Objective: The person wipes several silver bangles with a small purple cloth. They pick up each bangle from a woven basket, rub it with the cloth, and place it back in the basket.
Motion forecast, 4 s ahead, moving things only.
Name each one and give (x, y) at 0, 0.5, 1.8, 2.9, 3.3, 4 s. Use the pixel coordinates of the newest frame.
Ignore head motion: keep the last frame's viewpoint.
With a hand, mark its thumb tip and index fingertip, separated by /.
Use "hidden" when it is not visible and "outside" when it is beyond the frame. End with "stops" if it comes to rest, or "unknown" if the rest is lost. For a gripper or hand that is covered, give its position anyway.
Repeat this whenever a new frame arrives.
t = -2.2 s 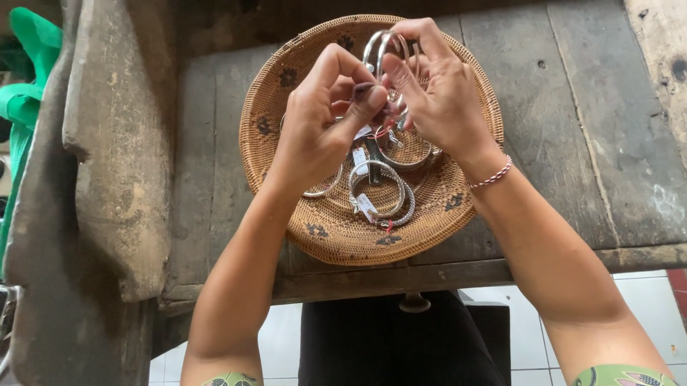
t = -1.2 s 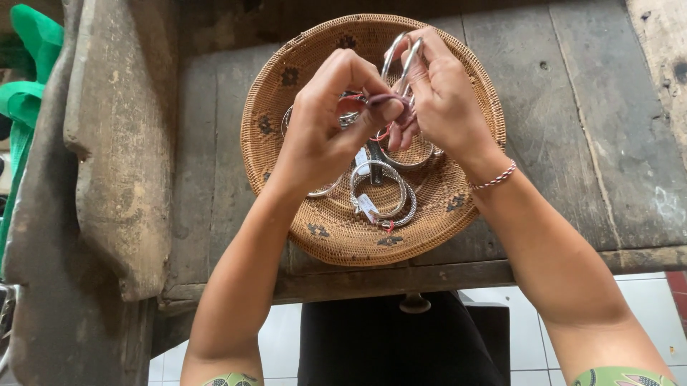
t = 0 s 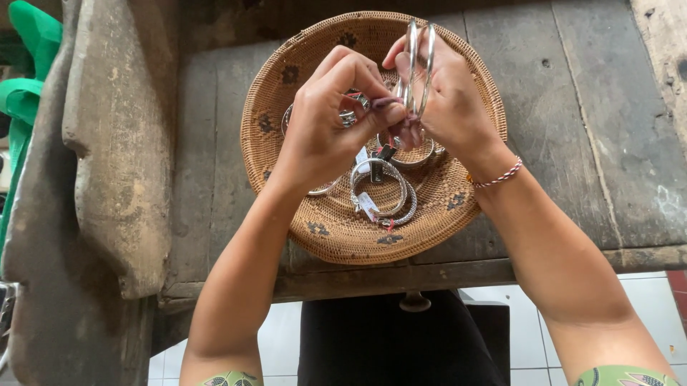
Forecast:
pair of smooth silver bangles: (419, 70) (417, 68) (358, 96) (376, 175) stops
patterned silver bracelet: hidden hidden hidden (339, 116) (349, 110) (378, 99)
left hand: (402, 108)/(382, 104) (392, 115)/(375, 113) (290, 78)/(295, 69) (299, 89)/(312, 95) (316, 90)/(324, 96) (349, 97)/(355, 95)
right hand: (394, 50)/(390, 64) (385, 65)/(378, 77) (375, 88)/(366, 82) (361, 126)/(373, 104) (367, 114)/(365, 100) (387, 83)/(381, 75)

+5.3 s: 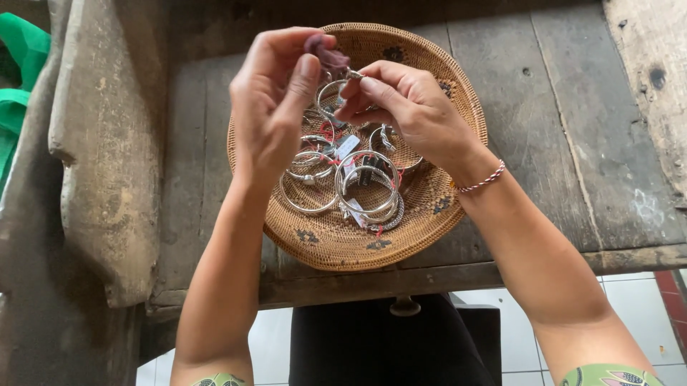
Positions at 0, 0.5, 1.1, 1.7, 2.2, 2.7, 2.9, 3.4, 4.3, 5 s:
small purple cloth: (324, 50) (342, 90) (341, 89) (344, 85) (329, 71) hidden hidden hidden (363, 62) (382, 63)
silver bangle with ball ends: (350, 79) (351, 88) (354, 79) (348, 96) (358, 64) (355, 79) (355, 83) (353, 86) (380, 67) (383, 77)
left hand: (317, 58)/(321, 37) (343, 90)/(336, 100) (353, 95)/(355, 68) (330, 71)/(330, 74) (325, 63)/(328, 68) (339, 72)/(343, 87) (337, 71)/(332, 98) (351, 68)/(335, 85) (374, 103)/(365, 50) (393, 120)/(378, 48)
right hand: (362, 84)/(345, 92) (351, 111)/(347, 121) (358, 90)/(355, 106) (339, 106)/(335, 132) (380, 60)/(371, 82) (365, 82)/(350, 79) (359, 96)/(343, 79) (351, 101)/(355, 92) (382, 66)/(374, 76) (390, 66)/(377, 72)

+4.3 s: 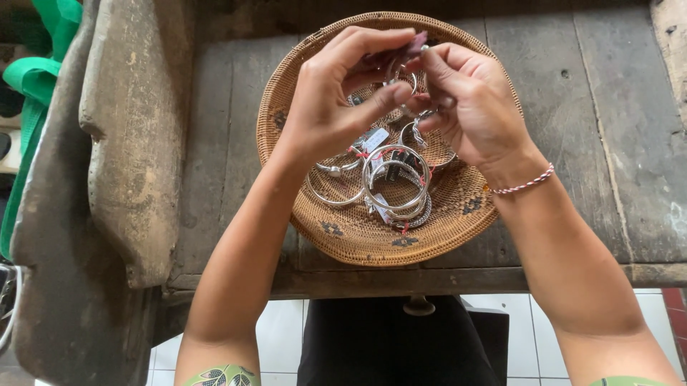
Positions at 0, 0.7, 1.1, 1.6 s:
small purple cloth: (408, 48) (427, 51) (424, 53) (419, 63)
silver bangle with ball ends: (423, 56) (424, 67) (428, 67) (424, 81)
left hand: (416, 92)/(412, 36) (432, 112)/(424, 35) (438, 109)/(421, 43) (430, 111)/(417, 69)
right hand: (423, 55)/(411, 66) (430, 56)/(414, 62) (433, 56)/(427, 81) (421, 56)/(422, 81)

